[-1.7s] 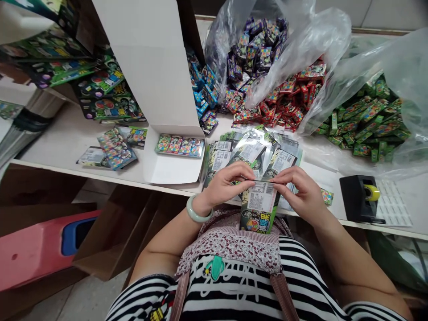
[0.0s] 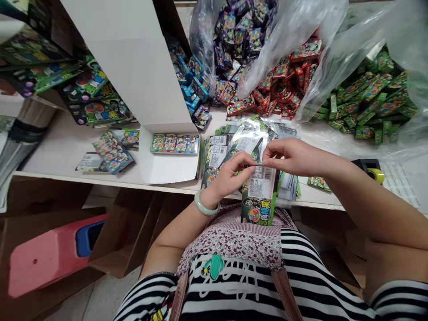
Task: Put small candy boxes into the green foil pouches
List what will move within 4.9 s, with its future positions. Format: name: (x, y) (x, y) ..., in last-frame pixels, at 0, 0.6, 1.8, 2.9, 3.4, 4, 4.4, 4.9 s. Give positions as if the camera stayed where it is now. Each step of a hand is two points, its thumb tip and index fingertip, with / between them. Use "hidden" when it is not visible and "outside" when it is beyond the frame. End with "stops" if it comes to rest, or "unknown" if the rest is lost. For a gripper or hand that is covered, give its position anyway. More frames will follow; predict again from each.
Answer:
green foil pouch: (259, 195) (257, 196) (238, 149) (242, 154) (244, 149) (244, 148) (239, 154) (240, 157)
green candy box: hidden hidden hidden hidden hidden (325, 140) (296, 150) (280, 155)
left hand: (254, 168)/(254, 169) (257, 171)/(250, 170) (224, 158)/(211, 144) (237, 165)/(238, 139) (239, 161)/(240, 136) (240, 167)/(239, 136) (237, 170)/(236, 140) (235, 173)/(236, 143)
right hand: (260, 164)/(266, 166) (256, 164)/(262, 165) (318, 147)/(315, 146) unknown

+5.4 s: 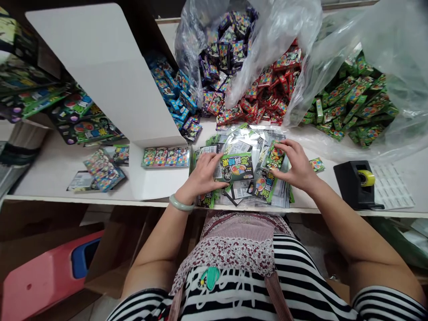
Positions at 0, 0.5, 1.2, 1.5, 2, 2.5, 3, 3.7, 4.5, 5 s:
green foil pouch: (231, 167) (240, 173) (233, 166) (233, 169) (230, 168) (228, 165) (226, 169) (225, 168) (233, 173) (236, 178)
green candy box: (276, 157) (267, 172) hidden hidden hidden hidden hidden hidden hidden hidden
red candy box: hidden hidden hidden hidden hidden hidden (268, 130) (267, 160) (263, 166) (262, 176)
left hand: (228, 184)/(225, 153) (234, 188)/(231, 157) (230, 182)/(221, 153) (232, 184)/(226, 156) (228, 184)/(218, 152) (226, 182)/(216, 151) (223, 185)/(213, 155) (224, 186)/(214, 156) (229, 191)/(223, 158) (231, 197)/(227, 162)
right hand: (271, 168)/(270, 145) (261, 185)/(257, 154) (255, 153)/(251, 138) (256, 155)/(256, 140) (274, 89)/(282, 80) (277, 112)/(275, 110) (277, 131)/(278, 133) (279, 152)/(272, 151) (268, 179)/(260, 158) (269, 189)/(254, 172)

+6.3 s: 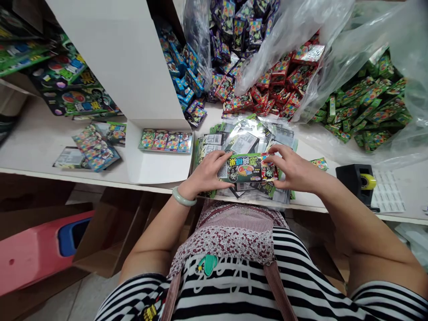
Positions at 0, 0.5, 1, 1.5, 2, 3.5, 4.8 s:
green foil pouch: (241, 168) (241, 162) (242, 164) (228, 158) (222, 158) (235, 164) (237, 165)
red candy box: (268, 168) (262, 158) hidden hidden hidden hidden hidden
purple candy box: hidden hidden hidden hidden hidden (267, 169) (257, 161)
left hand: (234, 186)/(235, 152) (236, 182)/(231, 148) (236, 182)/(229, 148) (227, 181)/(212, 141) (222, 183)/(207, 141) (230, 184)/(223, 148) (236, 182)/(228, 148)
right hand: (274, 177)/(264, 164) (269, 166)/(265, 155) (260, 155)/(261, 142) (240, 70)/(239, 70) (243, 36)/(252, 36) (270, 178)/(258, 157) (261, 162)/(255, 151)

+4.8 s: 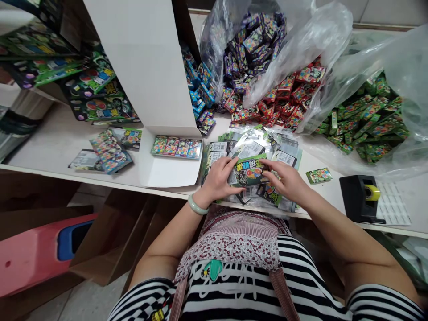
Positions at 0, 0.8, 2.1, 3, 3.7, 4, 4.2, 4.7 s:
green foil pouch: (246, 172) (214, 174) (233, 165) (249, 180) (263, 187) (256, 201) stops
blue candy box: hidden hidden (275, 165) (276, 180) (274, 164) (254, 178) (253, 180) (254, 175)
left hand: (244, 189)/(238, 156) (216, 201)/(201, 159) (234, 184)/(223, 154) (242, 197)/(242, 164) (261, 188)/(255, 174) (253, 198)/(245, 175) (251, 200)/(245, 175) (254, 196)/(248, 169)
right hand: (270, 169)/(263, 159) (204, 118)/(203, 104) (283, 173)/(273, 170) (277, 191)/(268, 171) (281, 172)/(275, 163) (260, 185)/(256, 179) (256, 189)/(251, 185) (257, 184)/(250, 173)

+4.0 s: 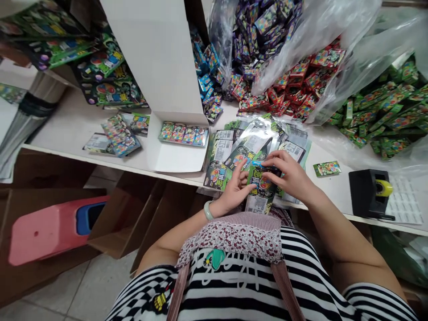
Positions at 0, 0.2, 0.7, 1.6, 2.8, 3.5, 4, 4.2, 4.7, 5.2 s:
green foil pouch: (260, 188) (258, 189) (259, 185) (261, 192) (263, 215) (260, 211) (259, 209) (257, 211) (258, 213) (256, 215)
blue candy box: (259, 165) (258, 167) (259, 161) (268, 173) (269, 194) (267, 189) (262, 188) (260, 191) (264, 196) (263, 202)
left hand: (257, 185)/(250, 162) (255, 187)/(250, 162) (258, 183)/(254, 155) (256, 191)/(257, 167) (253, 198)/(258, 192) (254, 187)/(256, 179) (261, 185)/(255, 186) (259, 190)/(252, 191) (261, 195)/(252, 195) (258, 199)/(250, 198)
right hand: (265, 172)/(261, 166) (260, 177)/(256, 172) (262, 171)/(256, 159) (272, 184)/(276, 165) (279, 207)/(289, 193) (279, 193)/(281, 184) (270, 188)/(273, 191) (267, 193)/(272, 197) (272, 198)/(274, 200) (269, 206)/(271, 208)

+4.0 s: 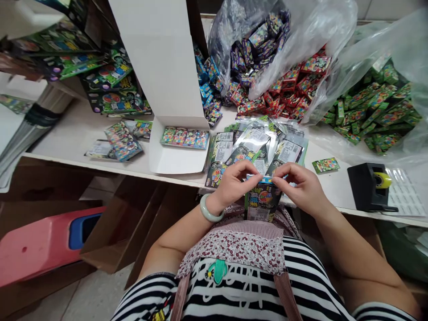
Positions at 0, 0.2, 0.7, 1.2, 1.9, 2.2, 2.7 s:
blue candy box: (263, 179) (262, 182) (266, 186) (266, 193) (264, 182) stops
left hand: (263, 176)/(257, 178) (261, 181)/(254, 183) (264, 185)/(255, 186) (261, 190)/(252, 190) (262, 181)/(255, 182) (263, 181)/(254, 182) (256, 181)/(252, 184)
right hand: (272, 178)/(275, 182) (269, 183)/(274, 187) (274, 187)/(276, 191) (272, 197)/(274, 199) (273, 189)/(269, 185) stops

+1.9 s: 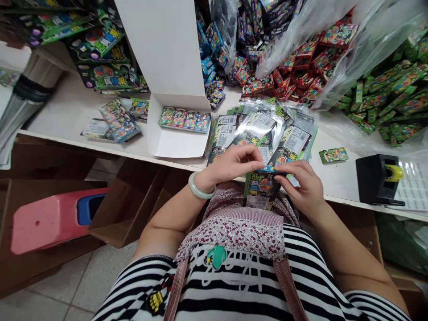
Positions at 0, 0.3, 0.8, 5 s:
left hand: (266, 168)/(258, 169) (267, 167)/(257, 168) (260, 167)/(255, 170) (257, 176)/(258, 167)

